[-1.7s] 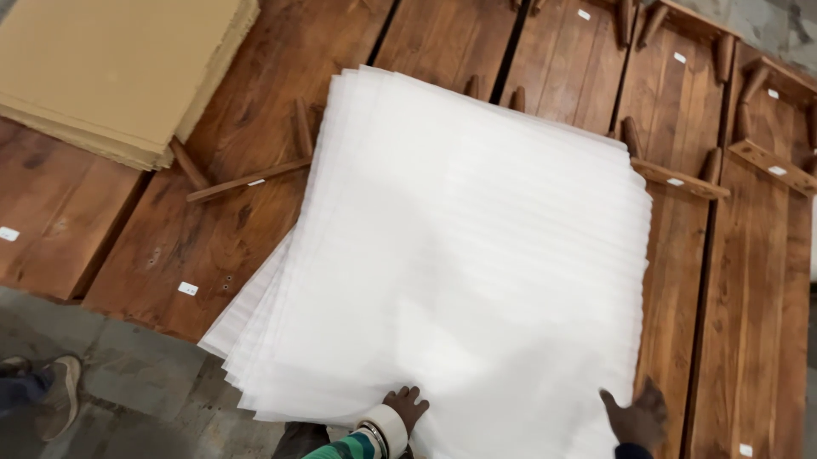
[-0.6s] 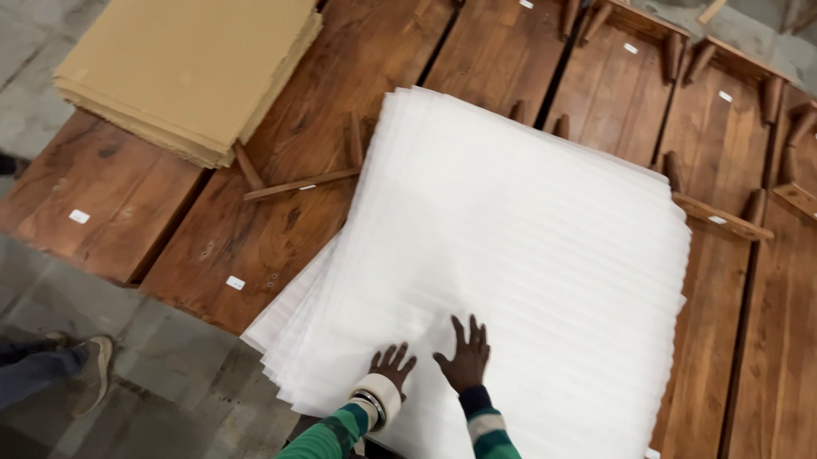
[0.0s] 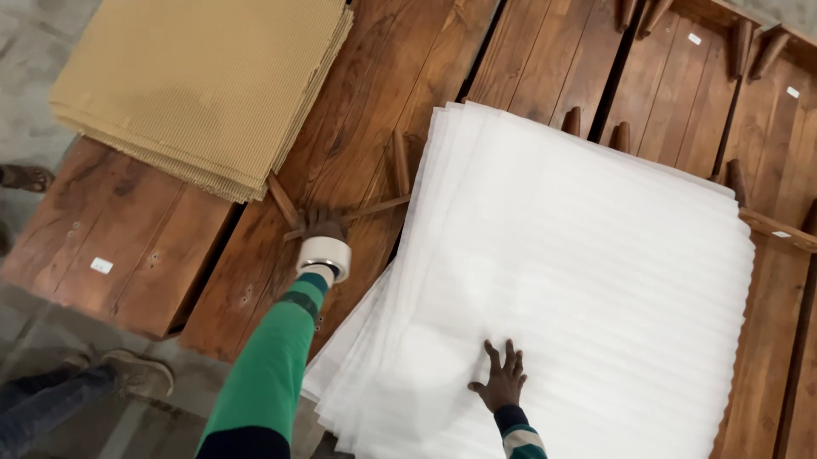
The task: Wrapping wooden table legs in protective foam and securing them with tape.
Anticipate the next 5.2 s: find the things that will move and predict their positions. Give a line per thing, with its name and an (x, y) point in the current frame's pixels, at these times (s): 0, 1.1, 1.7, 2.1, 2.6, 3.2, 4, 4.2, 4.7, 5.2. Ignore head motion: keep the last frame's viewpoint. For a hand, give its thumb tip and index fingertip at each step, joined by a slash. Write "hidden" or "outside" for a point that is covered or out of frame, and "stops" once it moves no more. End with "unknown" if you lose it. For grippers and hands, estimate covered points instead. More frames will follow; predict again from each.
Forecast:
wooden table leg frame: (351, 213) (378, 331) (483, 383) (588, 400) (593, 397) (553, 382) stops
roll of clear tape: (324, 258) (312, 442) outside outside (401, 450) (363, 365) (383, 181) (387, 166) (379, 141) (380, 146)
left hand: (342, 245)/(334, 226) (351, 330)/(387, 379) (485, 415)/(491, 427) (476, 434)/(463, 399) (423, 406)/(397, 389) (399, 323)/(382, 314) (420, 146)/(405, 127) (420, 141)/(405, 121) (409, 139)/(394, 121) (409, 139)/(392, 125)
right hand: (470, 388)/(489, 341) (478, 376)/(491, 335) (499, 427)/(483, 381) (600, 431)/(603, 411) (585, 422)/(600, 394) (471, 380)/(485, 355) (498, 162)/(505, 148) (500, 58)/(508, 48) (486, 44)/(496, 29) (486, 20)/(495, 28)

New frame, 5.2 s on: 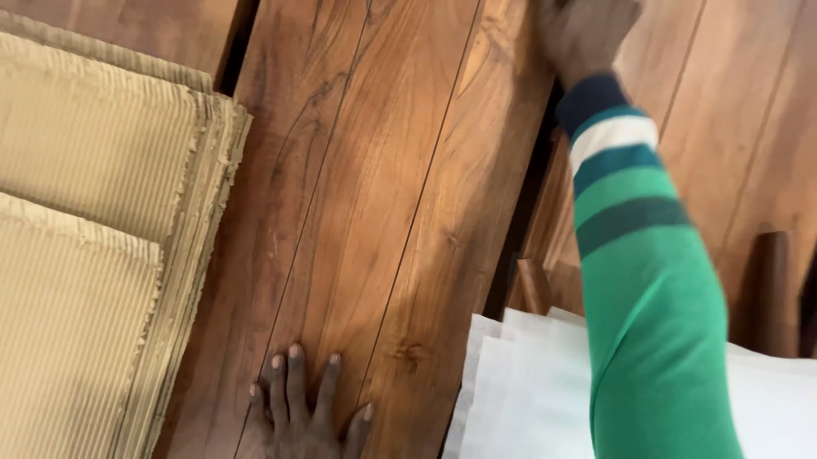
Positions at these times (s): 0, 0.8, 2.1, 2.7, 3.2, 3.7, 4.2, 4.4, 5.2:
left hand: (366, 405)/(329, 360) (377, 409)/(342, 359) outside outside outside outside outside outside outside
right hand: outside/(570, 3) (481, 70)/(469, 40) outside outside outside outside outside outside outside

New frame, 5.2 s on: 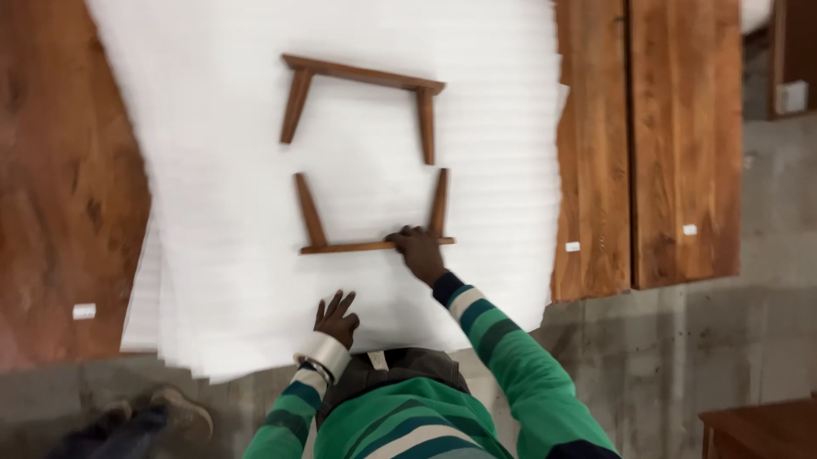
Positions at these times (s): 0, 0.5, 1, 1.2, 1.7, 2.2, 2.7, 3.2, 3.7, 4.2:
wooden table leg frame: (375, 244) (386, 223) (388, 239) (388, 239) (388, 239) (388, 239) (388, 239) (388, 239) hidden hidden
wooden table leg frame: (364, 75) (364, 75) (364, 75) (364, 75) (364, 75) (364, 75) (368, 82) (387, 53) (387, 150) (388, 157)
white foam sheet: (364, 166) (364, 166) (364, 166) (388, 182) (388, 179) (394, 167) (384, 152) (372, 134) stops
roll of clear tape: (323, 354) (336, 347) (324, 331) (337, 374) (352, 368) (357, 353) (331, 283) (332, 283) (328, 281) (310, 282)
left hand: (354, 321)/(354, 324) (360, 322)/(368, 299) (367, 296)/(365, 289) (381, 326)/(378, 315) (385, 317)/(380, 296) (377, 339)/(376, 332) (359, 251)/(339, 220) (358, 253)/(340, 220) (363, 251)/(346, 217) (342, 246)/(317, 214)
right hand: (398, 244)/(389, 239) (406, 226)/(397, 217) (406, 317)/(399, 294) (411, 284)/(409, 279) (402, 278)/(405, 266) (410, 210)/(404, 209) (392, 135)/(397, 118) (430, 66)/(427, 55) (413, 158)/(405, 146) (452, 204)/(464, 179)

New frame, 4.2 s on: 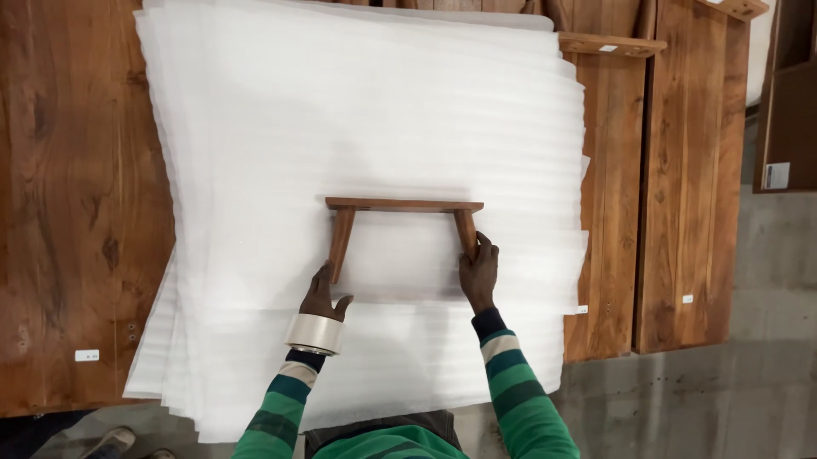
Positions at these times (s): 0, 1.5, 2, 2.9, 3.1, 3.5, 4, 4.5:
wooden table leg frame: (405, 207) (421, 193) stops
white foam sheet: (389, 185) (432, 168) (424, 220) (431, 242) (426, 238) (424, 240) (426, 241) (420, 228)
roll of clear tape: (315, 334) (362, 305) (364, 295) (405, 329) (407, 321) (400, 314) (380, 314) (323, 307)
left hand: (350, 296)/(328, 260) (402, 254)/(381, 213) (409, 268)/(412, 265) (433, 300)/(409, 287) (421, 280)/(404, 282) (418, 292)/(417, 272) (392, 280)/(390, 269) (337, 291)/(346, 281)
right hand: (464, 255)/(478, 232) (577, 245)/(574, 241) (597, 274)/(595, 263) (443, 290)/(440, 278) (441, 291)/(437, 278) (448, 302)/(455, 292) (458, 278)/(445, 277) (444, 291)/(439, 300)

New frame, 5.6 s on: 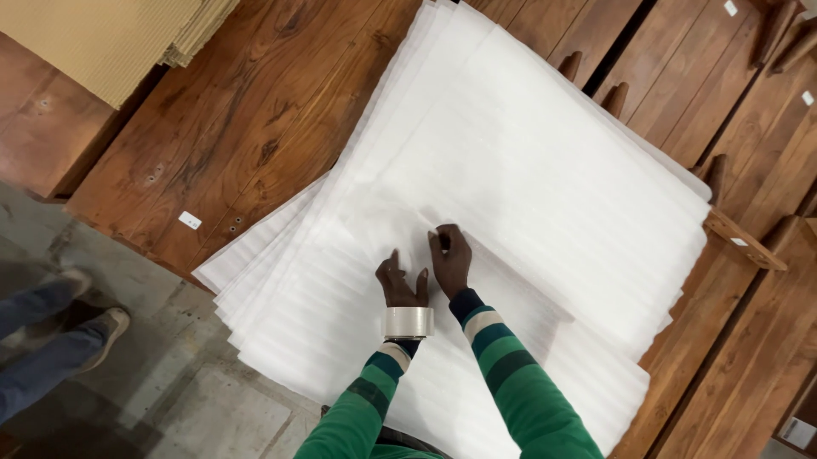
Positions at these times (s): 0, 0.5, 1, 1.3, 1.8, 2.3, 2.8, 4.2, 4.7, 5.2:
white foam sheet: (485, 300) (489, 301) (490, 305) (493, 311) (510, 315) (501, 322) (517, 325) (511, 318) stops
roll of clear tape: (407, 323) (382, 294) (379, 276) (383, 284) (377, 282) (368, 295) (442, 336) (453, 274) (450, 280) (452, 283)
left hand: (423, 272)/(396, 253) (398, 275)/(393, 251) (395, 235)/(395, 256) (403, 250)/(396, 251) (386, 249)/(366, 223) (391, 250)/(360, 234) (462, 308)/(470, 277) (407, 271)/(403, 256) (428, 259)/(430, 247) (428, 249)/(424, 251)
right hand: (429, 238)/(433, 236) (414, 269)/(416, 258) (411, 266)/(414, 255) (419, 246)/(433, 222) (418, 281)/(418, 257) (410, 285)/(412, 256) (499, 307)/(503, 296) (455, 298)/(465, 274) (455, 301)/(461, 274) (456, 307)/(462, 277)

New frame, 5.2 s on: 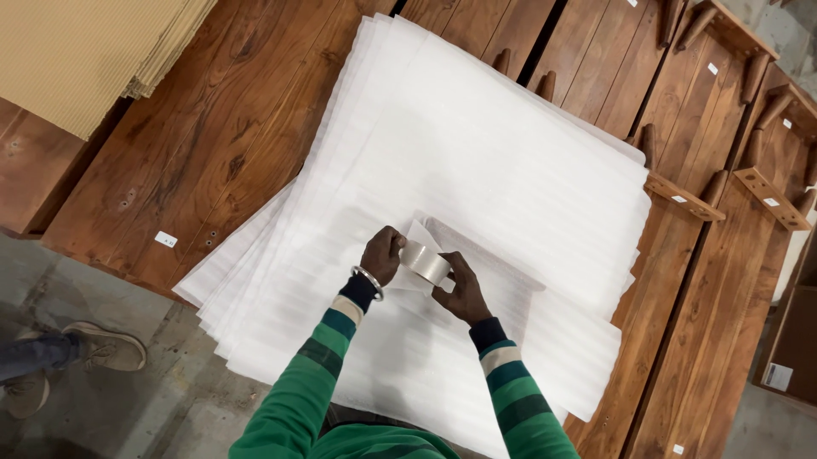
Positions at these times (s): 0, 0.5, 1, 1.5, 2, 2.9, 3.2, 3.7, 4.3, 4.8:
white foam sheet: (483, 287) (483, 287) (479, 284) (499, 298) (492, 301) (455, 298) stops
roll of clear tape: (425, 263) (454, 284) (469, 289) (504, 287) (519, 286) stops
left hand: (401, 238)/(398, 241) (389, 238)/(386, 242) (406, 263)/(398, 247) (461, 317)/(446, 266) (459, 298)/(448, 258) (525, 301)/(522, 297) (522, 302)/(521, 299) (524, 303)/(521, 301) (517, 315)/(517, 310) (518, 333)/(524, 319)
right hand: (433, 288)/(435, 259) (440, 283)/(451, 280) (470, 298)/(476, 287) (474, 319)/(480, 300) (519, 323)/(537, 295) (504, 367)/(499, 382) (504, 348)/(508, 355) (514, 329)/(511, 353) (512, 332)/(515, 351) (517, 342)/(518, 335)

